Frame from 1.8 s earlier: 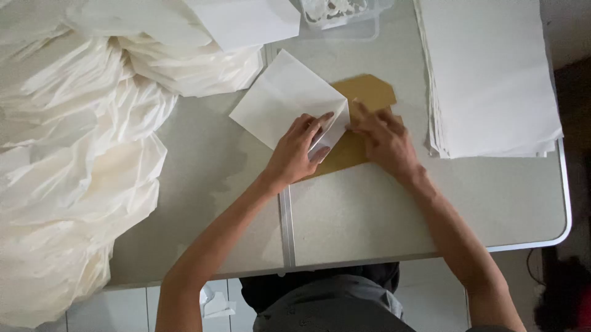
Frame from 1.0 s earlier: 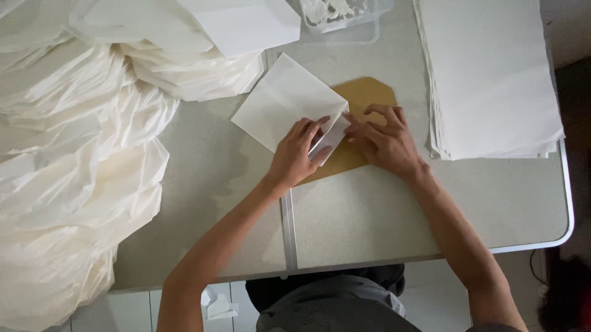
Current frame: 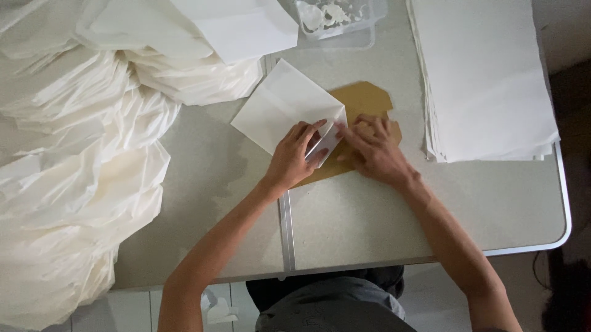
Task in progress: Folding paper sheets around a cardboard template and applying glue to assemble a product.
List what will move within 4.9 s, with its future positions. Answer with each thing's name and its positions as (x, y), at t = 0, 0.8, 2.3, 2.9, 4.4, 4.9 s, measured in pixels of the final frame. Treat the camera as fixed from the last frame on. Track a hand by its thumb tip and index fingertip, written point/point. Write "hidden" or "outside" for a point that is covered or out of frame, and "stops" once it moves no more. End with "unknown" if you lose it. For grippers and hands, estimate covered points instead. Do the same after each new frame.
folded white paper bag: (288, 110) (289, 110) (300, 107) stops
left hand: (329, 150)/(325, 121) (307, 130)/(319, 115) (320, 147)/(324, 128) (322, 157)/(322, 118) (322, 163)/(327, 117) (322, 162)/(326, 118)
right hand: (349, 152)/(336, 125) (322, 171)/(318, 143) (349, 146)/(343, 129) (347, 145)/(339, 129) (341, 151)/(331, 148) (338, 154)/(330, 137)

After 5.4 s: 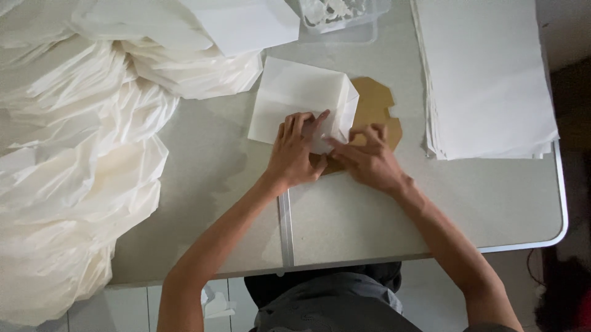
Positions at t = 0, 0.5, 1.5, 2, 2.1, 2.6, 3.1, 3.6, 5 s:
left hand: (322, 160)/(327, 114) (323, 158)/(327, 114) (331, 154)/(338, 133) (338, 170)/(341, 125) (339, 175)/(341, 122) (341, 186)/(341, 125) (341, 185)/(342, 125) (340, 183)/(343, 125) (336, 161)/(322, 104)
right hand: (334, 154)/(328, 140) (337, 150)/(331, 131) (350, 140)/(346, 123) (344, 151)/(340, 146) (354, 140)/(348, 134) (348, 150)/(347, 144) (350, 146)/(346, 137) (352, 149)/(351, 137) (341, 152)/(336, 150)

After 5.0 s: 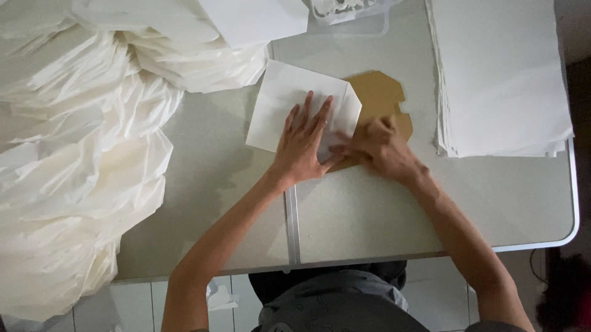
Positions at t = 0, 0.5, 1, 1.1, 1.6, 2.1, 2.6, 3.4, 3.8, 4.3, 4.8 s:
folded white paper bag: (303, 108) (301, 109) (298, 112) (299, 113) (299, 109) (298, 109) (308, 97) stops
left hand: (344, 158)/(331, 100) (341, 155)/(352, 131) (342, 159)/(350, 139) (345, 161)/(350, 140) (342, 156)/(347, 138) (350, 166)/(349, 143) (327, 159)/(337, 147) (334, 145)/(338, 108) stops
right hand: (349, 149)/(344, 146) (347, 120)/(360, 69) (336, 118)/(354, 58) (337, 103)/(359, 52) (345, 111)/(356, 61) (352, 86)/(353, 48) (343, 117)/(356, 67) (336, 123)/(359, 61) (340, 125)/(355, 67) (350, 113)/(366, 64) (333, 121)/(357, 62)

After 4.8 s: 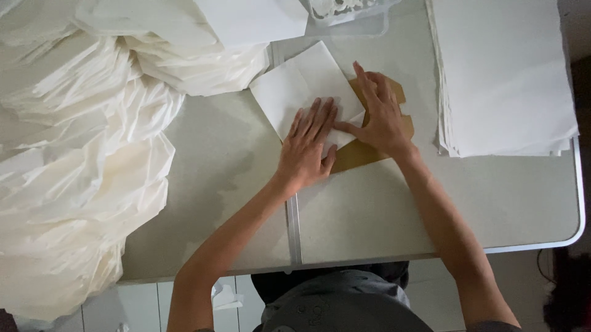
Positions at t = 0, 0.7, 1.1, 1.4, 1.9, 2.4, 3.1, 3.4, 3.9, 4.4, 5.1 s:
folded white paper bag: (307, 97) (307, 98) (306, 97) (307, 98) (308, 98) (311, 98) (358, 96) (365, 113) (366, 113) (365, 115) (363, 117)
left hand: (334, 147)/(337, 108) (334, 147)/(337, 109) (333, 146)/(337, 108) (334, 147)/(337, 109) (335, 148)/(337, 110) (335, 150)/(341, 111) (326, 129)/(308, 100) (330, 139)/(307, 90) (315, 111)/(302, 91) (321, 116)/(305, 90) (308, 106)/(293, 97)
right hand: (334, 123)/(356, 64) (342, 126)/(357, 70) (353, 119)/(360, 67) (336, 136)/(346, 72) (331, 131)/(354, 65) (367, 105)/(367, 79) (335, 146)/(337, 108) (320, 148)/(340, 100) (321, 153)/(355, 90) (320, 154)/(353, 91) (322, 160)/(339, 96)

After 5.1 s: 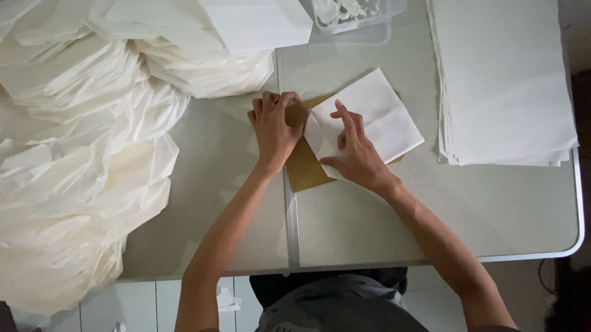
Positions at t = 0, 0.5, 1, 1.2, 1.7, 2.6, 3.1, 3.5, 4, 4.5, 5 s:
folded white paper bag: (364, 124) (364, 124) (364, 124) (365, 124) (365, 124) (365, 124) (351, 118) (338, 132) (343, 63) (170, 3) (182, 5)
brown cardboard template: (310, 159) (310, 159) (310, 159) (310, 159) (310, 159) (310, 159) (310, 159) (310, 159) (310, 159) (310, 159) (340, 135)
left hand: (310, 111)/(296, 102) (319, 128)/(301, 83) (327, 146)/(305, 86) (308, 128)/(303, 86) (328, 131)/(299, 83) (310, 110)/(309, 96) (294, 103)/(303, 96) (277, 98)/(290, 102) (268, 102)/(283, 103) (290, 103)/(299, 119) (306, 117)/(300, 91)
right hand: (323, 164)/(341, 103) (323, 163)/(344, 99) (322, 162)/(345, 98) (323, 161)/(346, 97) (323, 162)/(346, 98) (321, 163)/(343, 99) (304, 206)/(296, 149) (311, 193)/(296, 172) (397, 78)/(418, 73) (200, 40)/(127, 24) (354, 91)/(362, 57)

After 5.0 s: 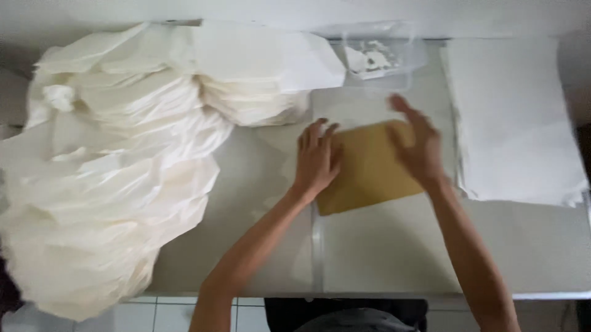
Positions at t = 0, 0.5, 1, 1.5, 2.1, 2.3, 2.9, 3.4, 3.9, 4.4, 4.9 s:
brown cardboard template: (369, 166) (375, 169) (380, 146) (348, 97) (353, 104) (372, 132) (372, 158) (378, 146) (375, 147) (368, 145) (367, 142)
flat white paper sheet: (515, 118) (524, 125) (507, 146) (450, 182) (388, 157) (376, 157) (362, 179) (363, 168) stops
left hand: (340, 147)/(337, 125) (351, 149)/(331, 142) (331, 138)/(326, 136) (286, 111)/(284, 122) (286, 118)/(279, 123) (302, 117)/(304, 125) (342, 135)/(338, 111) (332, 145)/(331, 126) (338, 149)/(336, 128) (329, 150)/(332, 125) (329, 150)/(330, 124)
right hand: (387, 127)/(395, 99) (447, 133)/(468, 106) (451, 146)/(451, 117) (371, 178)/(363, 163) (370, 174)/(357, 170) (388, 159)/(388, 150) (410, 151)/(436, 118) (412, 147)/(445, 114) (405, 147)/(439, 115) (403, 152)/(437, 116) (400, 150)/(433, 113)

